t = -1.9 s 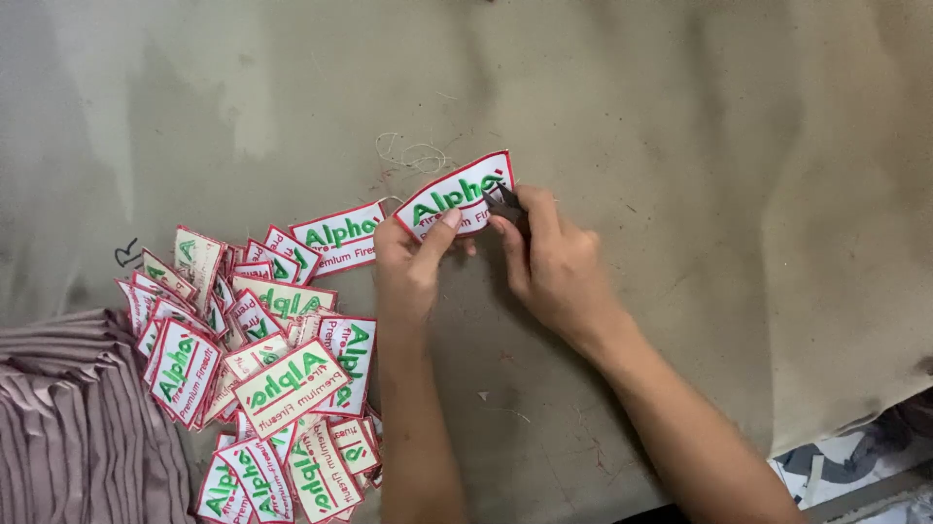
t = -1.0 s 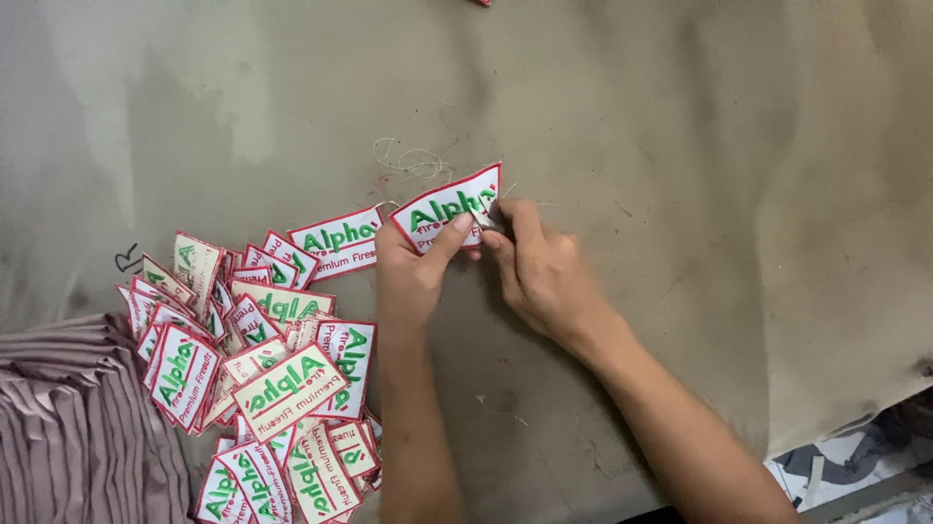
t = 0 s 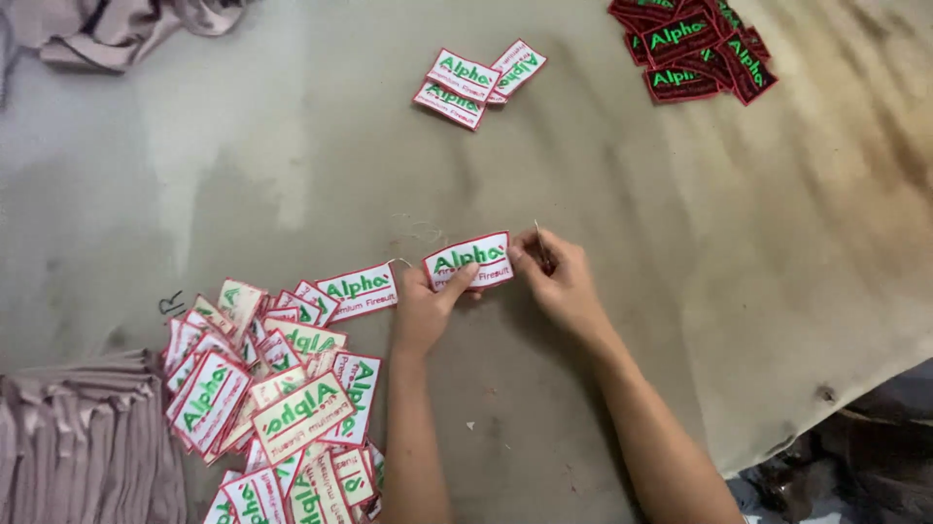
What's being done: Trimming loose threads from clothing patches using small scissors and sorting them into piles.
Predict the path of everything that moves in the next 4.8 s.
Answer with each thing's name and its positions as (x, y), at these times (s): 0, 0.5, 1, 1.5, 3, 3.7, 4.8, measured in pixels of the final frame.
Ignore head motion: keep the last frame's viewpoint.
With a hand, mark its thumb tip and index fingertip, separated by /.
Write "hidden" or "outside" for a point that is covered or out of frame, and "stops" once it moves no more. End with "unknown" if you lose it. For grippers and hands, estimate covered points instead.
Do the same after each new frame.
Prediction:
small dark thread snips: (542, 247) (541, 244) (499, 298) (500, 255) (472, 275) (453, 283) (544, 134)
white Alpha patch with red border: (468, 262) (470, 253) (480, 224) (456, 232) (441, 240) (449, 244) (534, 71)
left hand: (480, 267)/(471, 280) (483, 265)/(475, 272) (479, 255)/(478, 235) (458, 247)/(459, 237) (429, 247)/(432, 249) (436, 248)/(434, 247) (485, 272)/(485, 260)
right hand: (512, 253)/(511, 255) (500, 255)/(500, 256) (492, 283)/(491, 288) (513, 270)/(507, 247) (484, 282)/(483, 270) (468, 291)/(471, 278) (545, 129)/(543, 99)

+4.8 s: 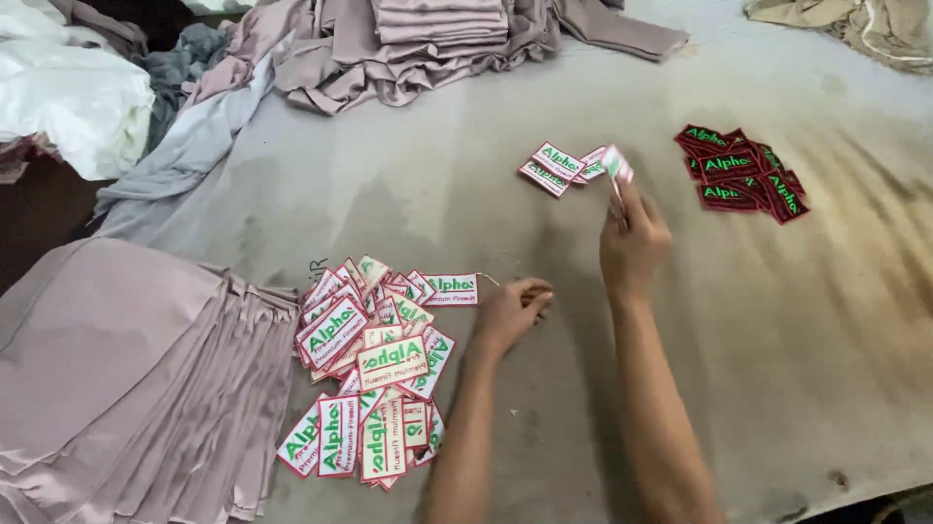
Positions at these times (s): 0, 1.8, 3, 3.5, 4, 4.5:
small dark thread snips: (618, 201) hidden (569, 268) (579, 267) (589, 262) (591, 266)
white Alpha patch with red border: (615, 166) (575, 169) stops
white Alpha patch with red border: (450, 288) (449, 285) (521, 287) (526, 276) (533, 271) (537, 268)
left hand: (552, 296)/(552, 290) (479, 268)/(485, 262) (498, 267)/(496, 293) (532, 280)/(515, 268) (517, 271)/(512, 261) (525, 279)/(523, 281)
right hand: (619, 198)/(621, 178) (869, 473)/outside (537, 271)/(539, 272) (547, 262)/(546, 264) (554, 259)/(552, 263) (563, 254)/(559, 261)

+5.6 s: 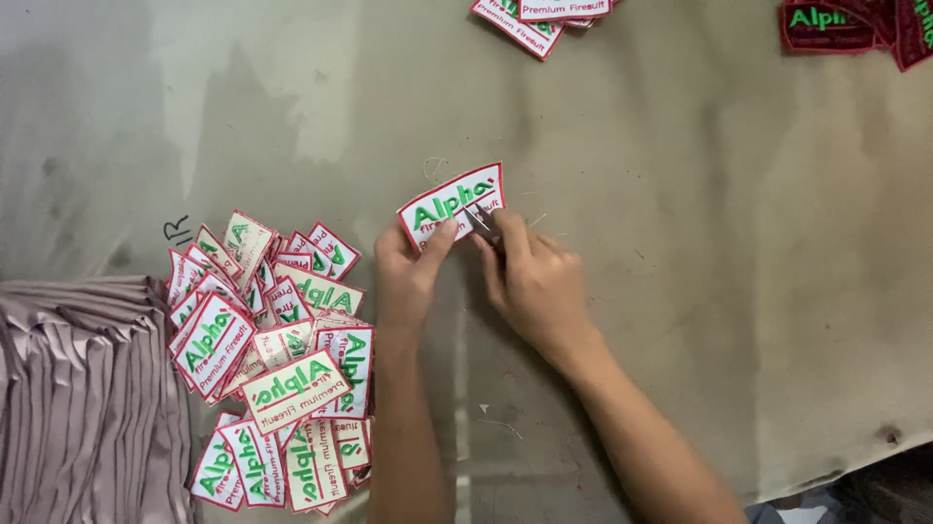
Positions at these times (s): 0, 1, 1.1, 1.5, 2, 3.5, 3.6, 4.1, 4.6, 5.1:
small dark thread snips: (487, 227) (485, 225) (483, 226) (484, 224) (482, 231) (489, 229) (490, 232) (485, 232) (555, 217) (592, 199)
white Alpha patch with red border: (452, 205) (453, 210) (452, 210) (452, 215) (447, 214) (452, 223) (451, 224) (454, 222) (486, 223) (528, 167)
left hand: (452, 223)/(450, 211) (450, 227)/(445, 216) (450, 225)/(445, 215) (454, 235)/(447, 228) (450, 238)/(443, 231) (461, 233)/(461, 225) (461, 234)/(461, 225) (462, 237)/(460, 222) (483, 231)/(476, 237) (469, 209)/(476, 211)
right hand: (481, 237)/(492, 218) (480, 238)/(488, 218) (480, 238)/(487, 217) (482, 236)/(490, 220) (481, 240)/(485, 230) (484, 236)/(494, 228) (486, 236)/(491, 232) (484, 239)/(491, 236) (517, 216)/(523, 209) (556, 182)/(551, 204)

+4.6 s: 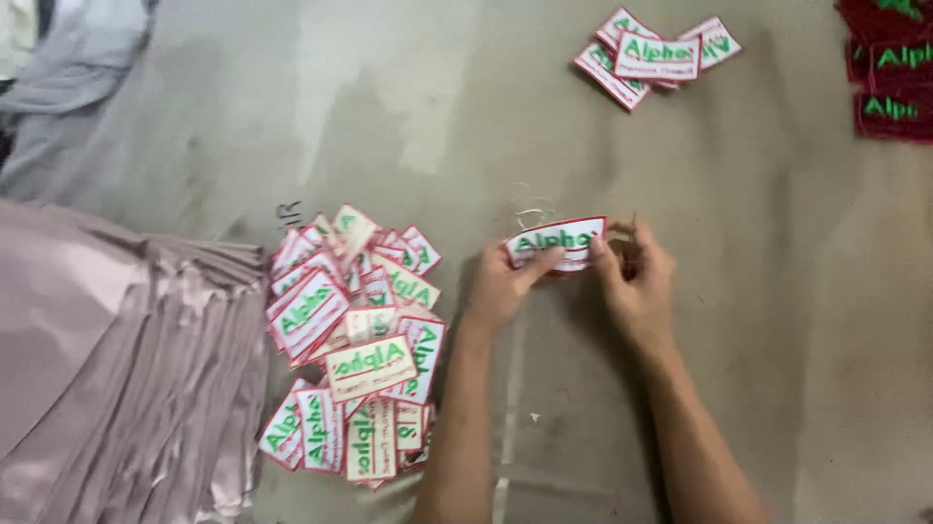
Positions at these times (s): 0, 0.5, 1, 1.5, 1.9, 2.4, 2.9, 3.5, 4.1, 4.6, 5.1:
small dark thread snips: (633, 247) (673, 235) (653, 135) (506, 307) (395, 436) (665, 261) (667, 240) (654, 254) (667, 251) (636, 252) (567, 255)
white Alpha patch with red border: (557, 246) (603, 203) outside stops
white Alpha patch with red border: hidden hidden hidden hidden (401, 447) (587, 243) (579, 231) (577, 250) (584, 235) stops
left hand: (566, 249)/(558, 254) (557, 228)/(559, 232) (575, 251)/(579, 248) (567, 267)/(573, 258) (568, 273)/(578, 260) (509, 218)/(552, 223) (543, 227)/(551, 227) (547, 228)/(550, 227) (551, 239)/(545, 239) stops
right hand: (599, 241)/(602, 236) (642, 216)/(632, 235) (629, 136)/(626, 128) (387, 494)/(327, 456) (427, 427)/(373, 404) (638, 266)/(608, 232) (614, 238)/(616, 218) (604, 248)/(602, 237) (615, 237)/(617, 225) (622, 246)/(648, 222) (561, 270)/(579, 258)

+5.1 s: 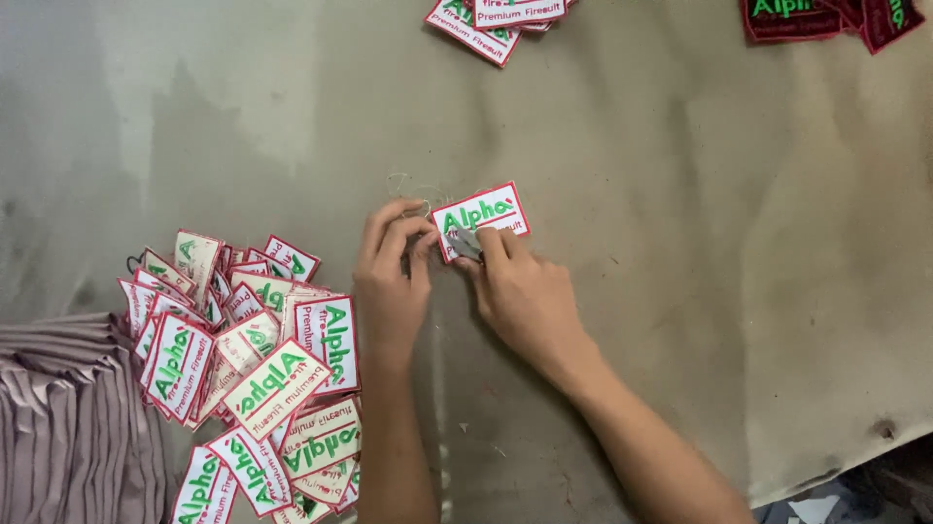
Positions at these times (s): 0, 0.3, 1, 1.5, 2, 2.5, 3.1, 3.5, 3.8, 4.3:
small dark thread snips: (466, 243) (461, 242) (481, 228) (482, 225) (463, 237) (450, 241) (439, 238) (477, 222) (495, 211) (464, 232)
white Alpha patch with red border: (480, 220) (480, 218) (479, 218) (470, 220) (470, 220) (470, 220) (467, 215) (463, 221) (476, 214) (463, 204)
left hand: (433, 226)/(431, 229) (437, 228)/(442, 238) (434, 231)/(436, 232) (430, 251)/(402, 205) (406, 232)/(371, 199) (425, 241)/(411, 232) (423, 233)/(423, 235) (408, 217)/(408, 206) (439, 228)/(433, 224) (434, 226)/(435, 227)
right hand: (462, 261)/(482, 242) (460, 257)/(474, 243) (479, 237)/(491, 228) (475, 234)/(496, 221) (460, 250)/(480, 229) (454, 254)/(466, 235) (449, 258)/(454, 241) (471, 225)/(478, 216) (488, 214)/(486, 213) (463, 246)/(468, 230)

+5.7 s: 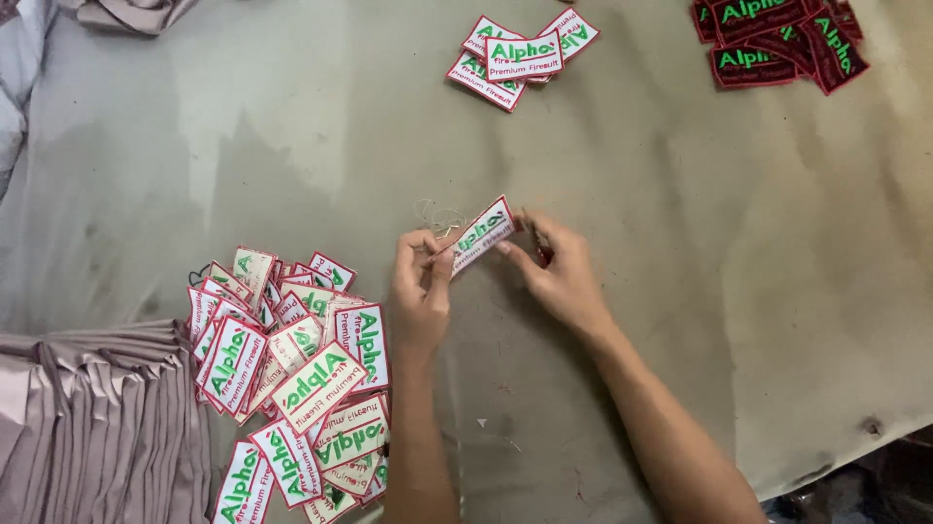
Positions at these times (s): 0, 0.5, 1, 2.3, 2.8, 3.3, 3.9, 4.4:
small dark thread snips: (538, 245) (582, 213) (544, 230) (624, 223) (505, 248) (502, 244) (506, 244) (510, 242)
white Alpha patch with red border: (478, 239) (514, 205) (480, 231) (486, 257) stops
left hand: (446, 251)/(437, 252) (465, 253)/(464, 253) (472, 250)/(466, 252) (478, 257)/(465, 259) (473, 251)/(472, 242) (469, 249)/(474, 244) stops
right hand: (501, 246)/(510, 229) (547, 207)/(538, 219) (515, 231)/(511, 240) (606, 207)/(639, 172) (500, 258)/(515, 238) (497, 258)/(510, 238) (503, 255)/(511, 236) (510, 255)/(517, 243)

